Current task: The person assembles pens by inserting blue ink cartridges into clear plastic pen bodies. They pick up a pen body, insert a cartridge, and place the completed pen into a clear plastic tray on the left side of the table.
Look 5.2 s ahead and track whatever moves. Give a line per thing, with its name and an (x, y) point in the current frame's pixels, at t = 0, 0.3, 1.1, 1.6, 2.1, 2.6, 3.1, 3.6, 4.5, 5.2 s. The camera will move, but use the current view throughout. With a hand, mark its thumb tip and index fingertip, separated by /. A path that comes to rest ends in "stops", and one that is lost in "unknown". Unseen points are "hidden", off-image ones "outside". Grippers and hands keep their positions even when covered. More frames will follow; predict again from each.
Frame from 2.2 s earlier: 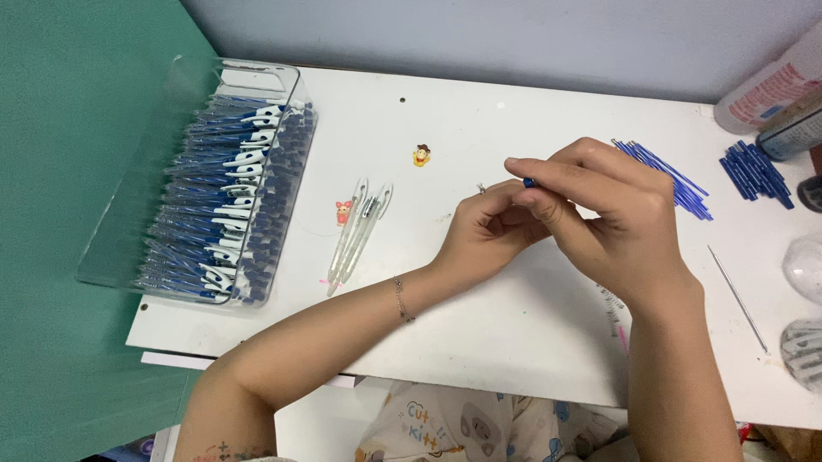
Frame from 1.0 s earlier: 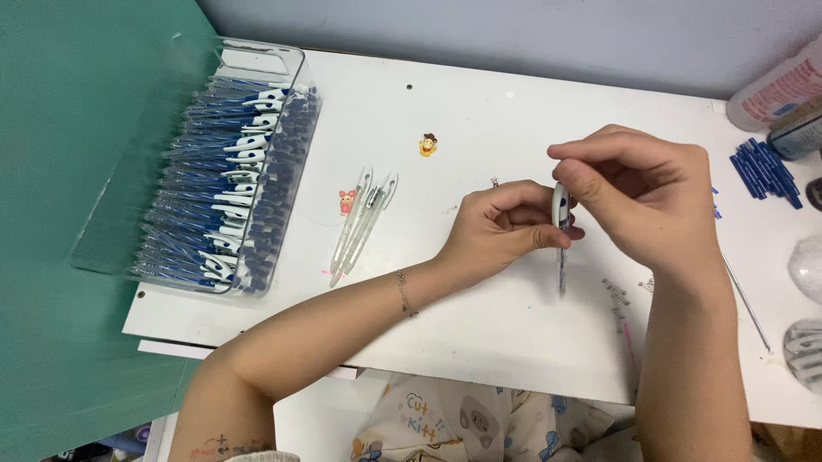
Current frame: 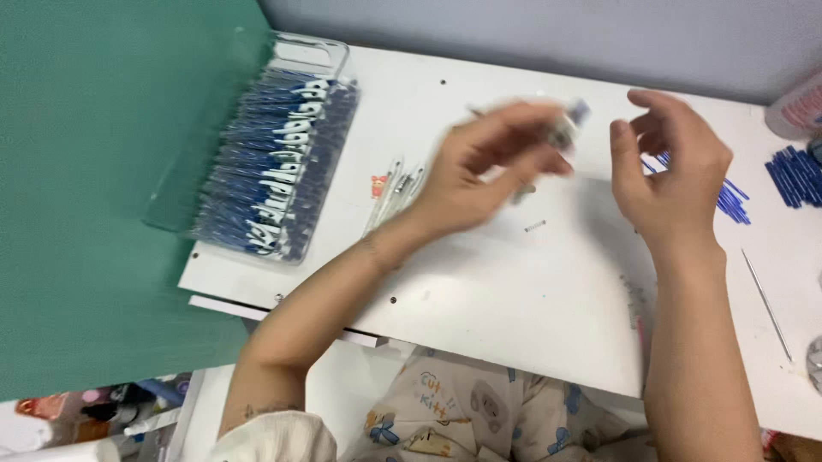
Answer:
clear pen with white clip and blue top: (552, 144) (215, 36) (267, 138) hidden hidden hidden hidden hidden hidden hidden
clear pen body with white clip: (414, 189) (414, 189) (414, 189) (414, 189) (414, 189) (414, 189) (414, 189) (414, 189) (483, 187) (521, 195)
thin blue ink cartridge: hidden hidden hidden (623, 182) (580, 192) (579, 196) (586, 193) (579, 197) (588, 151) (597, 135)
small metal spring: (536, 227) (536, 227) (536, 227) (532, 223) (526, 181) (530, 188) (534, 185) (535, 191) (559, 158) (560, 166)
left hand: (548, 157)/(563, 119) (214, 52)/(199, 10) (256, 156)/(275, 137) (521, 227)/(531, 198) (516, 177)/(508, 175) (523, 186)/(514, 185) (524, 184)/(516, 184) (528, 194)/(517, 191) (488, 184)/(483, 178) (531, 192)/(521, 192)
right hand: (623, 124)/(631, 99) (610, 138)/(613, 112) (651, 146)/(639, 133) (627, 198)/(627, 196) (584, 199)/(566, 191) (580, 196)/(564, 189) (590, 196)/(572, 188) (579, 201)/(563, 194) (593, 150)/(579, 148) (597, 152)/(573, 152)

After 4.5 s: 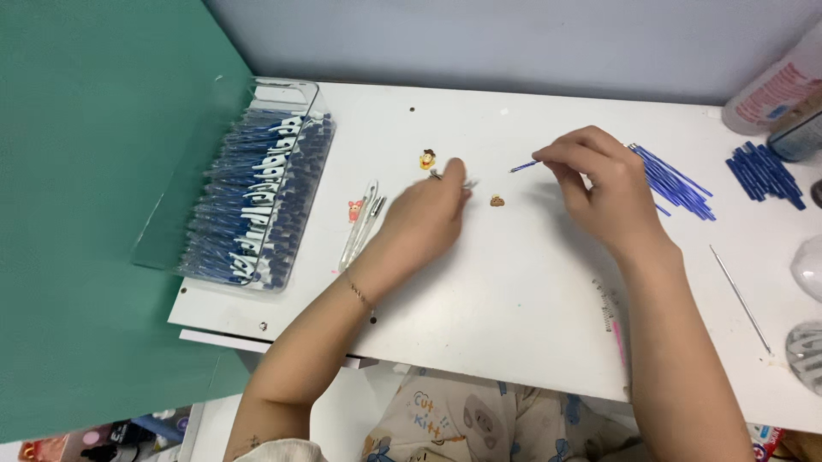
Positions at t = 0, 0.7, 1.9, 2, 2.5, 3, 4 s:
clear pen body with white clip: (452, 200) (483, 205) (536, 218) (544, 219) (550, 220) (562, 239) (557, 238)
thin blue ink cartridge: (548, 159) (552, 144) hidden hidden (554, 228) (569, 247) hidden
dark blue pen plunger: hidden hidden hidden hidden hidden (611, 154) (544, 198)
left hand: (459, 197)/(456, 192) (497, 202)/(489, 203) (531, 209)/(521, 206) (531, 209)/(520, 205) (530, 211)/(511, 201) (552, 237)/(546, 208) (556, 250)/(544, 250)
right hand: (554, 158)/(540, 157) (555, 160)/(532, 162) (751, 181)/(746, 175) (744, 181)/(738, 175) (731, 188)/(724, 180) (615, 150)/(604, 145) (549, 198)/(522, 183)

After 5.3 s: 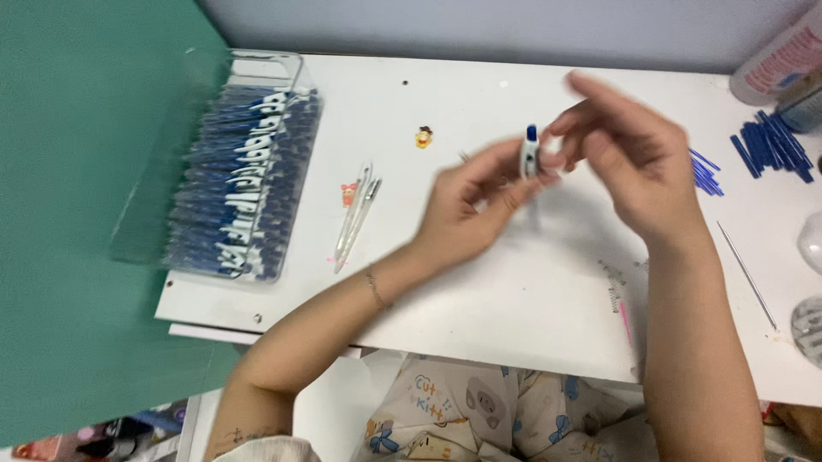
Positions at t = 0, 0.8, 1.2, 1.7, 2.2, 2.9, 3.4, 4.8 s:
clear pen body with white clip: (532, 177) (238, 130) (249, 115) hidden hidden hidden hidden hidden
clear pen body with white clip: (358, 225) (358, 225) (358, 225) (358, 225) (358, 225) (384, 191) (404, 164) (475, 206)
left hand: (536, 187)/(539, 146) (239, 148)/(265, 126) (225, 163)/(261, 123) (422, 187)/(440, 166) (392, 192)/(363, 170) (369, 197)/(354, 195) (405, 161)/(398, 167) (483, 211)/(480, 210)
right hand: (587, 135)/(574, 80) (608, 127)/(598, 115) (729, 129)/(780, 106) (727, 137)/(769, 137) (705, 152)/(747, 135) (657, 160)/(721, 117) (753, 332)/(761, 330) (641, 158)/(645, 149)

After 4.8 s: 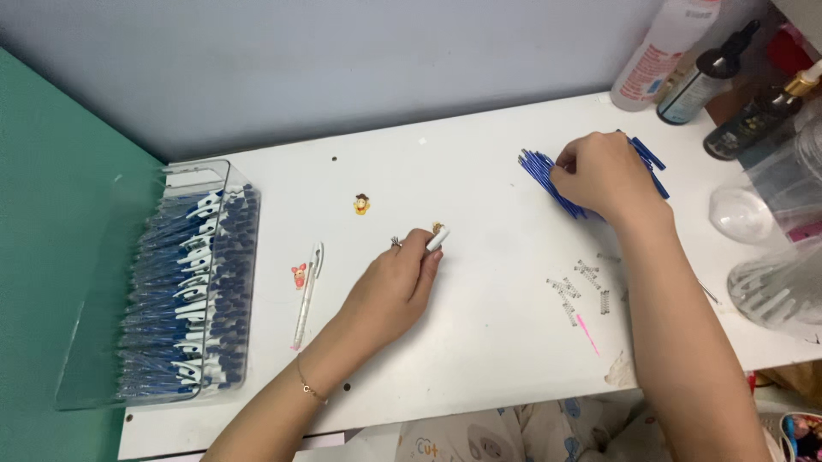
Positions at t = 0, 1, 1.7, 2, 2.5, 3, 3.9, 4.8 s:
clear pen body with white clip: (424, 253) (424, 258) (413, 256) (416, 250) (429, 260) (440, 262) (435, 255) (433, 246)
thin blue ink cartridge: (565, 186) (457, 244) (448, 239) (471, 201) (483, 183) (475, 194) hidden hidden
dark blue pen plunger: hidden hidden hidden hidden hidden hidden (648, 159) (624, 179)
left hand: (433, 255)/(432, 253) (461, 262)/(435, 274) (457, 253)/(429, 266) (458, 254)/(427, 262) (463, 267)/(447, 263) (467, 274)/(455, 269) (444, 260)/(450, 245) (448, 254)/(445, 232)
right hand: (563, 170)/(564, 161) (487, 185)/(478, 171) (449, 239)/(436, 204) (468, 201)/(459, 194) (492, 187)/(470, 188) (460, 221)/(440, 222) (641, 168)/(638, 159) (633, 175)/(634, 173)

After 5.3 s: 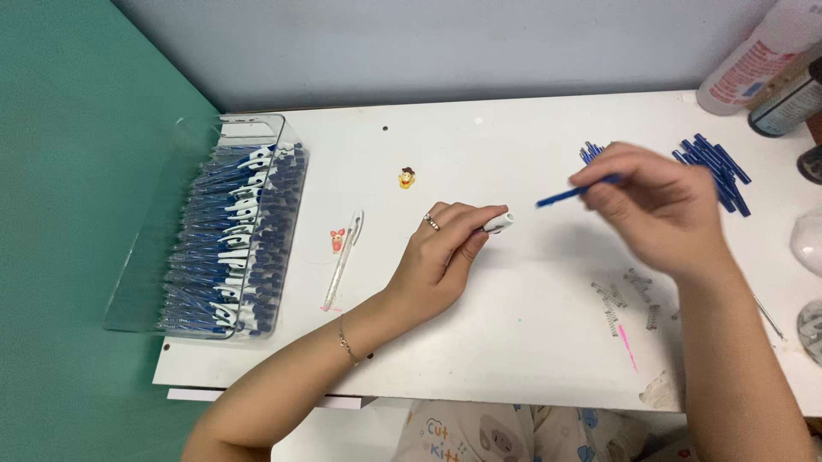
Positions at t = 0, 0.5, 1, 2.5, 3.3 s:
clear pen body with white clip: (488, 227) (489, 235) (495, 243) (514, 274) (508, 263)
dark blue pen plunger: (577, 191) (550, 210) (544, 218) hidden hidden
left hand: (478, 234)/(501, 212) (482, 239)/(507, 216) (485, 244)/(512, 226) (510, 275)/(531, 265) (507, 263)/(524, 253)
right hand: (588, 188)/(577, 182) (561, 203)/(548, 207) (547, 218)/(530, 225) (565, 285)/(545, 262) (544, 246)/(529, 259)

